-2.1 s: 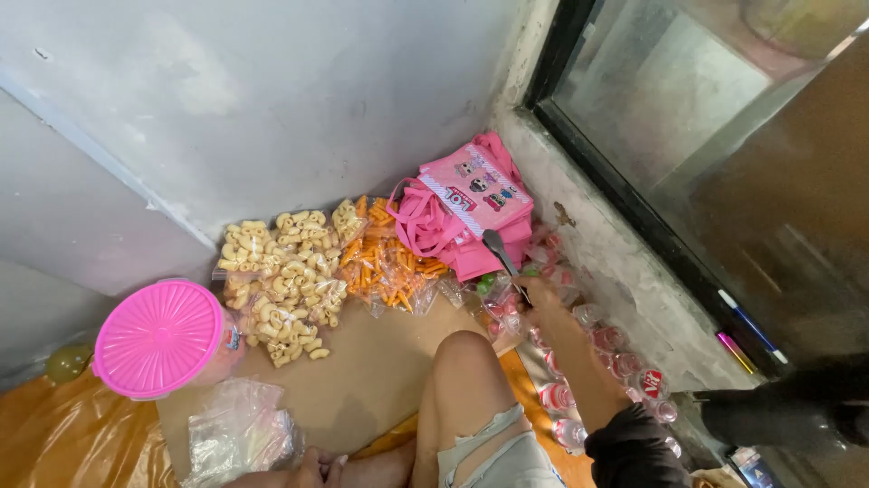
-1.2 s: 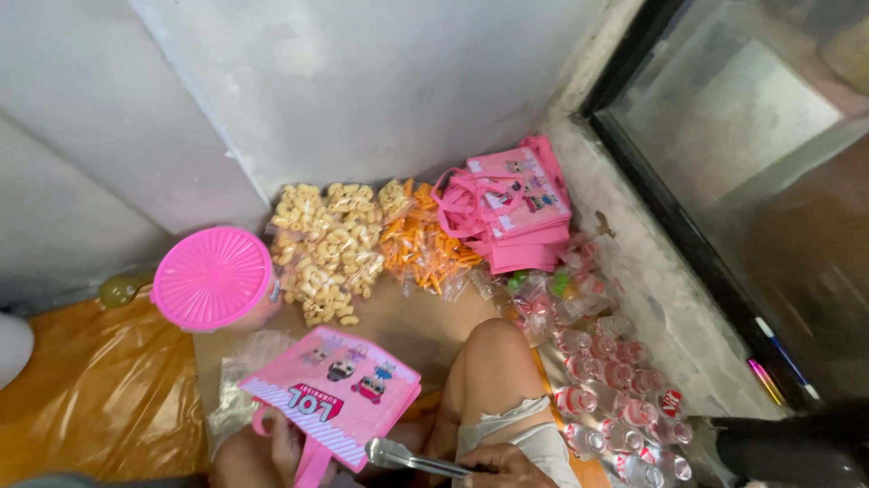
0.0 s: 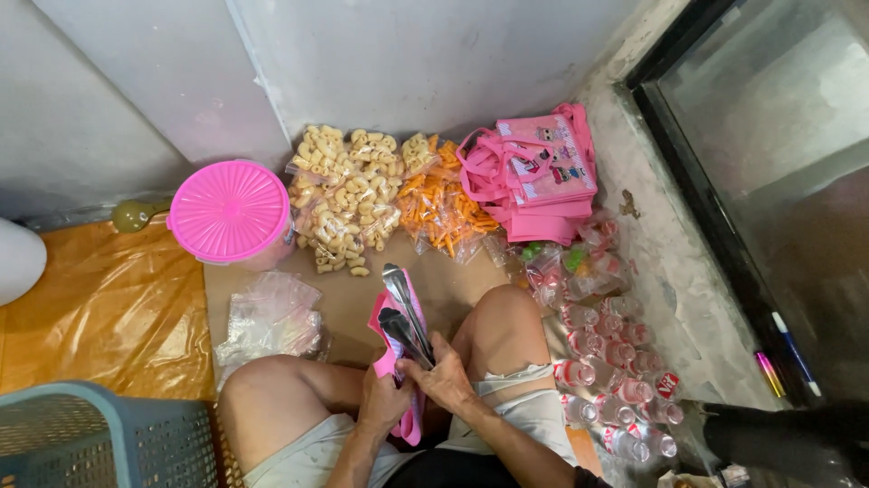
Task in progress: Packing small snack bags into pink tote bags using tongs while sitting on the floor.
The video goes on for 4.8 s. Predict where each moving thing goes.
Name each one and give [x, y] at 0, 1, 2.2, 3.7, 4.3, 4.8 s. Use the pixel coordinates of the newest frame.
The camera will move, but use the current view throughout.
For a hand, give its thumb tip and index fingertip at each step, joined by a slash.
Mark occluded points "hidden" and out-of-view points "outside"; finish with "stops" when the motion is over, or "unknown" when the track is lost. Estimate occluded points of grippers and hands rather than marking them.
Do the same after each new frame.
metal tongs: [407, 325] [409, 321] [422, 276] [437, 325] [478, 350] [472, 324]
pink LOL tote bag: [395, 346] [393, 341] [419, 314] [391, 318] [380, 318] [380, 316]
left hand: [408, 369]/[405, 362] [403, 358]/[402, 367] [376, 339]/[371, 337] [394, 362]/[358, 335] [383, 356]/[345, 341] [384, 360]/[346, 340]
right hand: [399, 361]/[419, 351] [422, 355]/[428, 352] [447, 303]/[451, 290] [450, 343]/[464, 336] [496, 367]/[509, 375] [480, 353]/[491, 316]

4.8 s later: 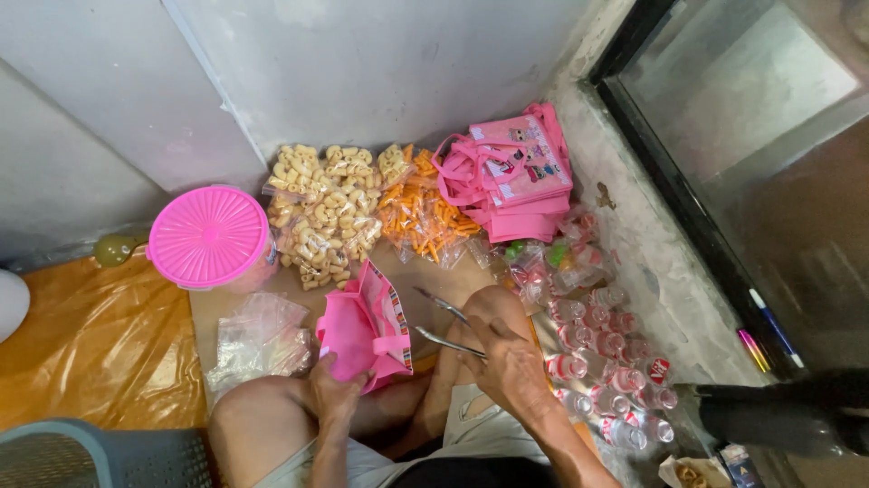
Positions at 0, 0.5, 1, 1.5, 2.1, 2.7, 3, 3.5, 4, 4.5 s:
metal tongs: [452, 328] [410, 338] [444, 332] [389, 362] [417, 341] [371, 319] [380, 323] [511, 287] [551, 294] [553, 310]
pink LOL tote bag: [365, 329] [371, 330] [370, 325] [355, 341] [351, 341] [350, 342] [351, 343] [369, 340] [366, 342] [360, 340]
left hand: [373, 373]/[333, 356] [375, 373]/[335, 356] [371, 364]/[334, 357] [356, 353]/[352, 354] [343, 355]/[347, 365] [353, 360]/[353, 362] [358, 356]/[356, 362] [372, 361]/[367, 352] [369, 365]/[360, 354] [364, 364]/[357, 353]
right hand: [462, 356]/[469, 318] [426, 346]/[435, 352] [453, 336]/[467, 353] [414, 368]/[416, 374] [434, 364]/[435, 340] [390, 349]/[396, 332] [395, 352]/[405, 332] [512, 311]/[535, 296] [550, 311]/[563, 319] [558, 327]/[565, 333]

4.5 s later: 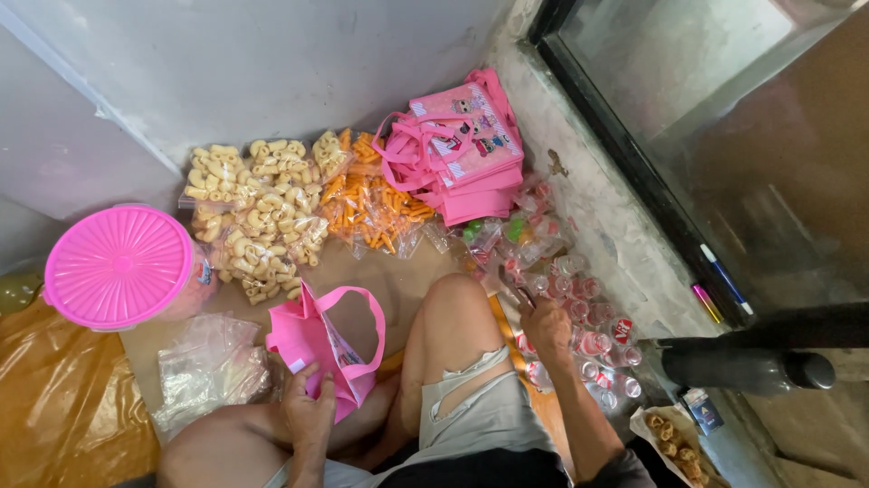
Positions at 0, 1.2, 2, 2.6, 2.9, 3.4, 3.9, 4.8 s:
metal tongs: [517, 289] [369, 345] [403, 324] [533, 294] [477, 269] [389, 222] [416, 220] [410, 215]
pink LOL tote bag: [319, 350] [307, 353] [340, 344] stops
small clear bag of pink sweets: [497, 271] [345, 322] stops
left hand: [326, 376]/[317, 364] [327, 381]/[303, 366] [316, 380]/[305, 368] [336, 378]/[302, 355] stops
right hand: [523, 306]/[531, 310] [384, 368]/[408, 341] [417, 338]/[426, 329] [531, 328]/[543, 321] [479, 293]/[498, 269] [400, 241]/[415, 243] [418, 238]/[436, 225] [417, 235]/[429, 228]

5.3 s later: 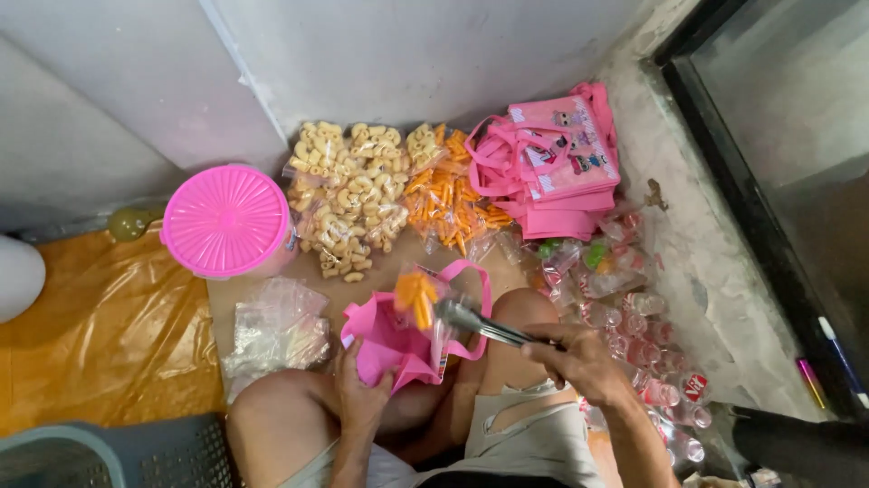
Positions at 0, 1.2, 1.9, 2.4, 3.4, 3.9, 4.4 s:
metal tongs: [489, 327] [339, 181] [341, 183] [352, 170] [429, 357] [550, 291] [539, 267]
small bag of orange stick snacks: [417, 297] [399, 344] stops
small bag of pale curly snacks: [319, 146] [319, 146] [319, 146] [328, 155] [397, 314] stops
left hand: [392, 369]/[359, 338] [397, 378]/[360, 340] [393, 377]/[360, 340] [392, 376]/[359, 341] [404, 386]/[361, 341] [397, 395]/[351, 343] [397, 392]/[351, 345]
right hand: [524, 346]/[517, 335] [362, 210]/[346, 188] [368, 219]/[348, 191] [371, 195]/[358, 177] [457, 394]/[444, 370] [572, 324]/[573, 293] [546, 287]/[561, 270]

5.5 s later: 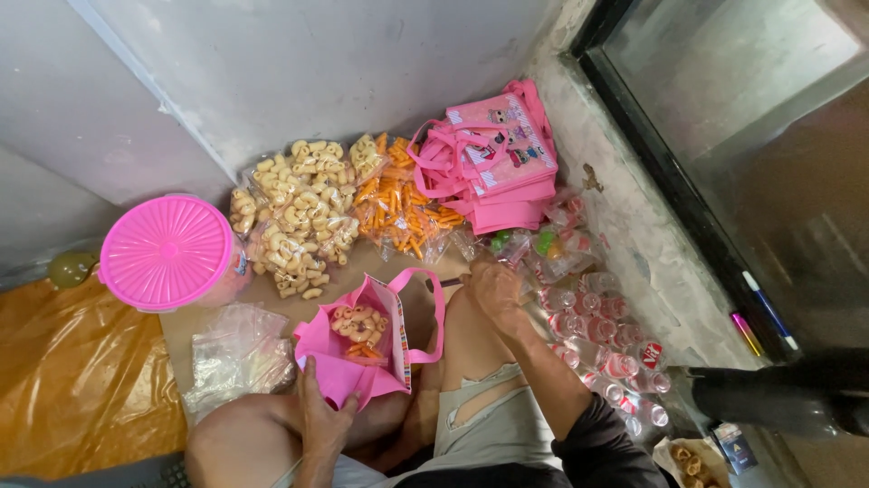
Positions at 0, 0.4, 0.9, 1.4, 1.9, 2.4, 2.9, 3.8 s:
small water bottle with red label: [562, 357] [562, 357] [564, 355] [552, 324] [491, 338] [430, 351] [368, 365] hidden
left hand: [356, 393]/[307, 357] [354, 394]/[307, 357] [361, 392]/[311, 355] [362, 399]/[311, 356] [361, 405]/[317, 355] [354, 395]/[303, 355] [317, 375]/[298, 361] [354, 375]/[348, 348]
right hand: [462, 282]/[497, 274] [452, 277]/[489, 264] [577, 351]/[582, 353] [554, 339]/[560, 315] [381, 380]/[385, 380] [366, 367]/[347, 339] [405, 338]/[404, 336] [363, 351]/[355, 343]

